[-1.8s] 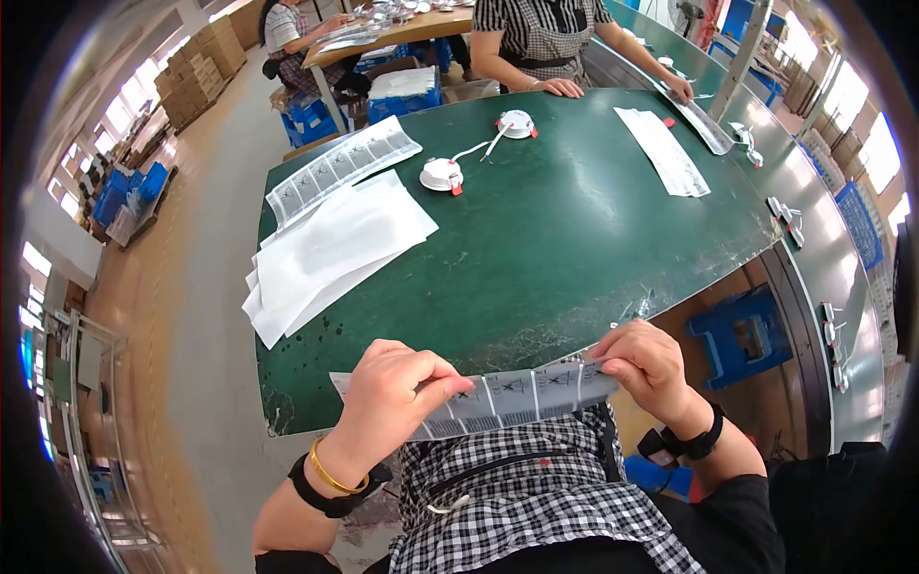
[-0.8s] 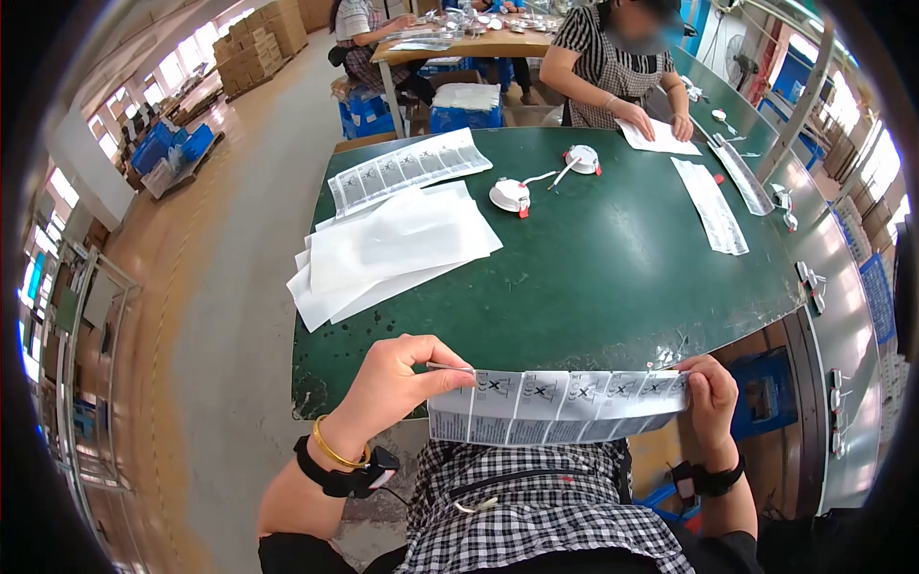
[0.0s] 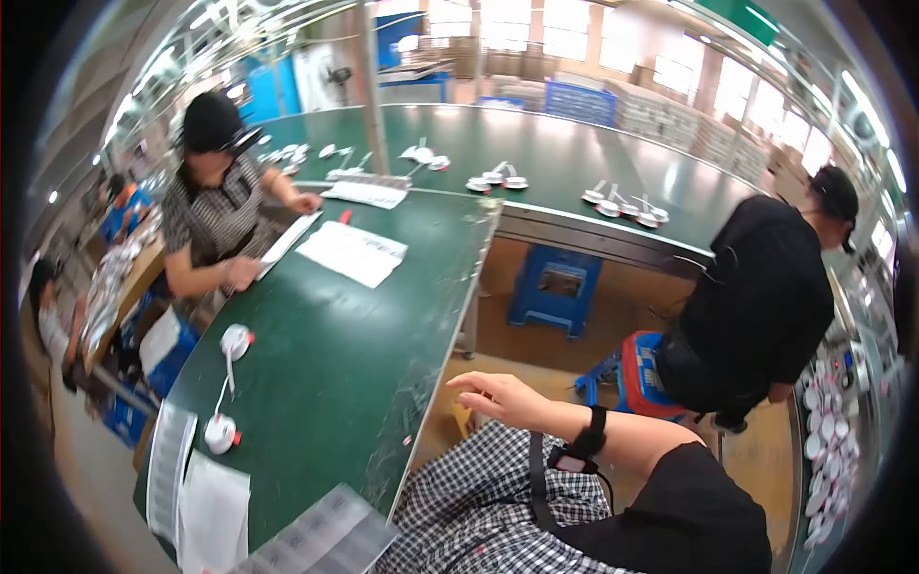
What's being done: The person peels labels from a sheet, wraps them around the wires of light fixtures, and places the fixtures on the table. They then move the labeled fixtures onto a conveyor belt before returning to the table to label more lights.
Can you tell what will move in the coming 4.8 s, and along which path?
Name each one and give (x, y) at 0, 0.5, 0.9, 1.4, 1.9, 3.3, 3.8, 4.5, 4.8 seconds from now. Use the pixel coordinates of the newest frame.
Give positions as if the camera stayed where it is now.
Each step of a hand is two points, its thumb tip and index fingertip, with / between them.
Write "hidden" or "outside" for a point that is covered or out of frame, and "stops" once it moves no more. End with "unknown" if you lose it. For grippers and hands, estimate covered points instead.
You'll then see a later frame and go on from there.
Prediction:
larger bunch of white downlights: (625, 210) (625, 210) (625, 210) (619, 211) (599, 209) (302, 391) (281, 391) (266, 390) (266, 390)
smaller bunch of white downlights: (497, 181) (497, 181) (497, 181) (497, 181) (477, 201) (236, 427) (217, 430) stops
white downlight with red clips: hidden hidden hidden hidden hidden hidden (309, 403) (360, 397) (336, 487)

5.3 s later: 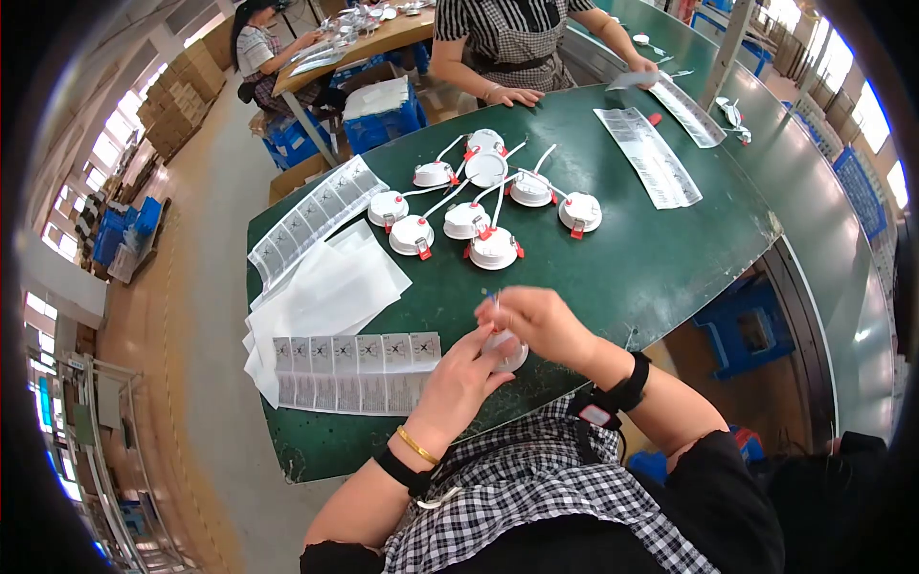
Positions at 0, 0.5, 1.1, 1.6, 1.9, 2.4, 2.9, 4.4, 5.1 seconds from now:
white downlight with red clips: (504, 349) (505, 343) (505, 343) (505, 343) (505, 343) (505, 343) (505, 343) (478, 406) (478, 406)
grey printed label: hidden hidden (405, 387) (381, 385) (358, 450) (424, 362) (476, 378) (453, 335) (453, 335)
left hand: (505, 377)/(507, 345) (456, 356)/(455, 337) (395, 361)/(391, 355) (383, 438)/(381, 433) (322, 449)/(311, 436) (381, 409)/(367, 364) (462, 409)/(456, 391) (436, 340)/(436, 338) (437, 340)/(437, 338)
right hand: (494, 320)/(488, 319) (511, 325)/(499, 300) (421, 338)/(421, 331) (406, 325)/(400, 318) (389, 322)/(385, 311) (459, 371)/(452, 360) (530, 348)/(520, 327) (468, 369)/(471, 370) (467, 370)/(471, 369)

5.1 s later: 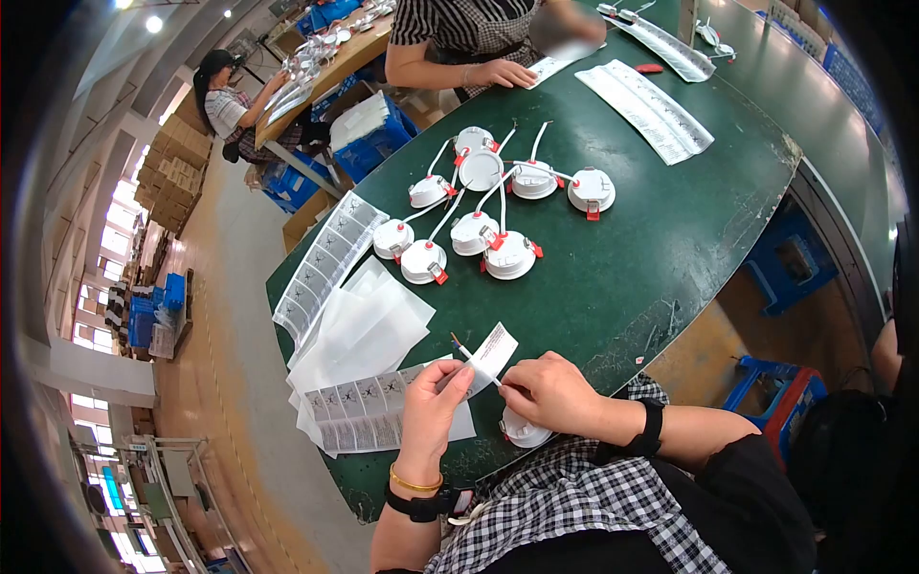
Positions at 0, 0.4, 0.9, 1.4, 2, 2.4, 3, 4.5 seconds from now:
white downlight with red clips: (526, 425) (526, 424) (526, 422) (534, 412) (566, 419) (561, 421) (552, 418) (562, 405)
grey printed label: (484, 362) (487, 361) (488, 359) (473, 376) (512, 378) (508, 378) (501, 370) (510, 353)
left hand: (469, 371)/(469, 368) (468, 370)/(468, 367) (468, 369)/(468, 366) (480, 379)/(473, 367) (484, 397)/(483, 390) (481, 397)/(480, 392) (478, 386)/(468, 388) (496, 353)/(510, 343)
right hand: (506, 393)/(510, 390) (506, 394)/(510, 390) (505, 394)/(510, 388) (503, 385)/(507, 368) (547, 380)/(547, 371) (546, 381)/(546, 374) (538, 375)/(537, 369) (543, 350)/(542, 351)

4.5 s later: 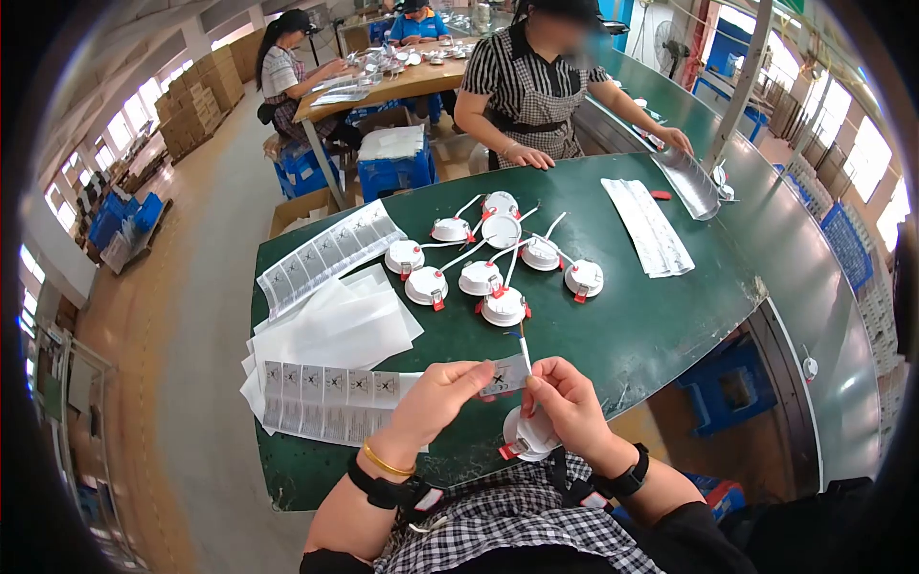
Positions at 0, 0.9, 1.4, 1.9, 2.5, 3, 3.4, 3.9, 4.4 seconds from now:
white downlight with red clips: (530, 432) (693, 327) hidden hidden hidden hidden hidden hidden hidden
white downlight with red clips: (583, 278) (583, 278) (581, 280) (518, 389) (515, 382) stops
grey printed label: (504, 375) (714, 289) hidden hidden hidden hidden hidden hidden hidden
grey printed label: hidden hidden hidden hidden (382, 413) (382, 413) (383, 418) (366, 422) (463, 380)
left hand: (497, 368)/(504, 368) (496, 392)/(502, 383) (499, 408)/(507, 403) (521, 413)/(529, 387) (498, 396)/(501, 377) (387, 378)/(390, 371) (386, 378)/(389, 372) (350, 430)/(344, 423) (431, 393)/(425, 364)
right hand: (532, 379)/(528, 381) (716, 301)/(715, 299) (575, 260)/(574, 258) (525, 367)/(528, 361) (535, 365)/(542, 328) (420, 423)/(411, 387) (421, 422)/(411, 385) (423, 417)/(414, 387) (527, 360)/(530, 339)

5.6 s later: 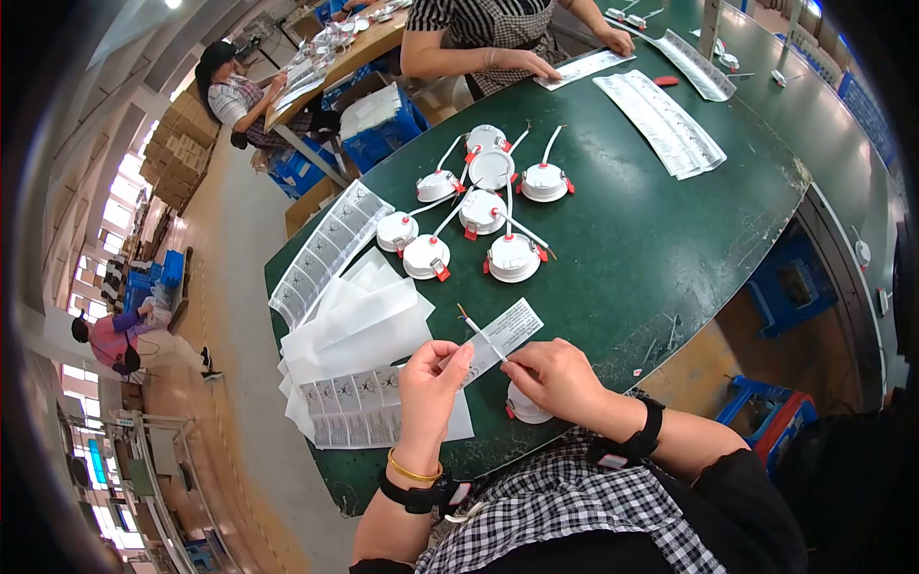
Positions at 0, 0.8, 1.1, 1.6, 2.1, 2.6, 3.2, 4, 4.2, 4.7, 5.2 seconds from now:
white downlight with red clips: (530, 400) (529, 402) (529, 401) (531, 395) (533, 390) (560, 399) (554, 396) (543, 395) (537, 396) (544, 398) (569, 394)
grey printed label: (497, 339) (495, 337) (495, 337) (494, 337) (476, 355) (511, 365) (506, 361) (491, 353) (487, 345) (491, 339) (520, 335)
right hand: (509, 370)/(513, 367) (508, 372)/(513, 370) (508, 372)/(514, 372) (522, 373)/(524, 363) (502, 356)/(507, 341) (541, 365)/(541, 353) (543, 362)/(543, 353) (526, 355)/(529, 350) (521, 346)/(522, 342) (528, 342)/(528, 342) (552, 344)/(554, 343)

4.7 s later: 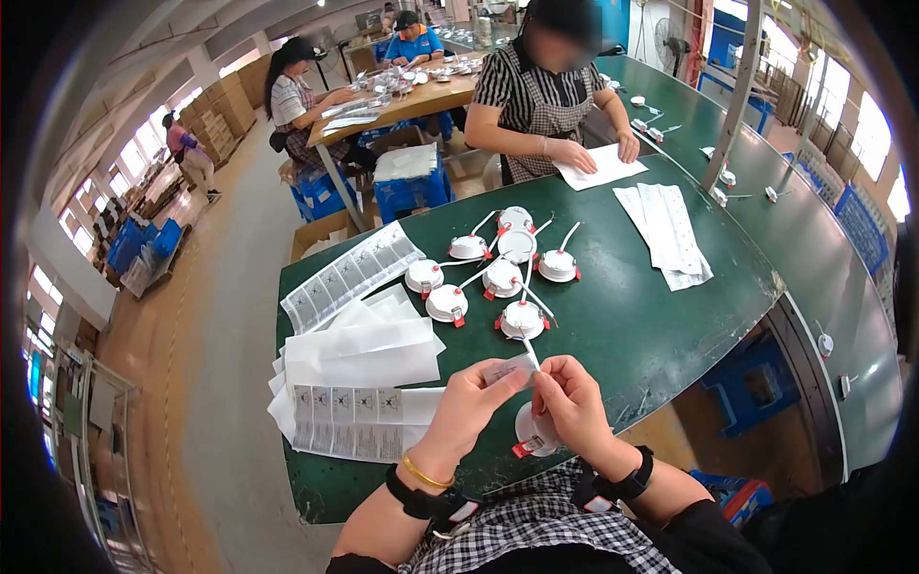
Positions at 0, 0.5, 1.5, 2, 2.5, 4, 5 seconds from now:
white downlight with red clips: (538, 429) (560, 431) hidden hidden hidden hidden hidden
white downlight with red clips: (521, 320) (521, 320) (521, 320) (537, 369) (544, 398) (534, 388) (534, 387)
grey printed label: (510, 370) (530, 374) hidden hidden hidden hidden hidden
grey printed label: hidden hidden hidden hidden (382, 432) (384, 445) (420, 421)
left hand: (517, 373)/(519, 365) (540, 375)/(543, 375) (483, 425)/(493, 417) (509, 424)/(515, 406) (549, 408)/(543, 389) (390, 424)/(388, 421) (427, 421)/(427, 400)
right hand: (540, 376)/(538, 377) (555, 383)/(555, 385) (544, 275)/(540, 277) (536, 311)/(538, 317) (532, 380)/(524, 370) (426, 441)/(417, 409) (543, 348)/(544, 348)

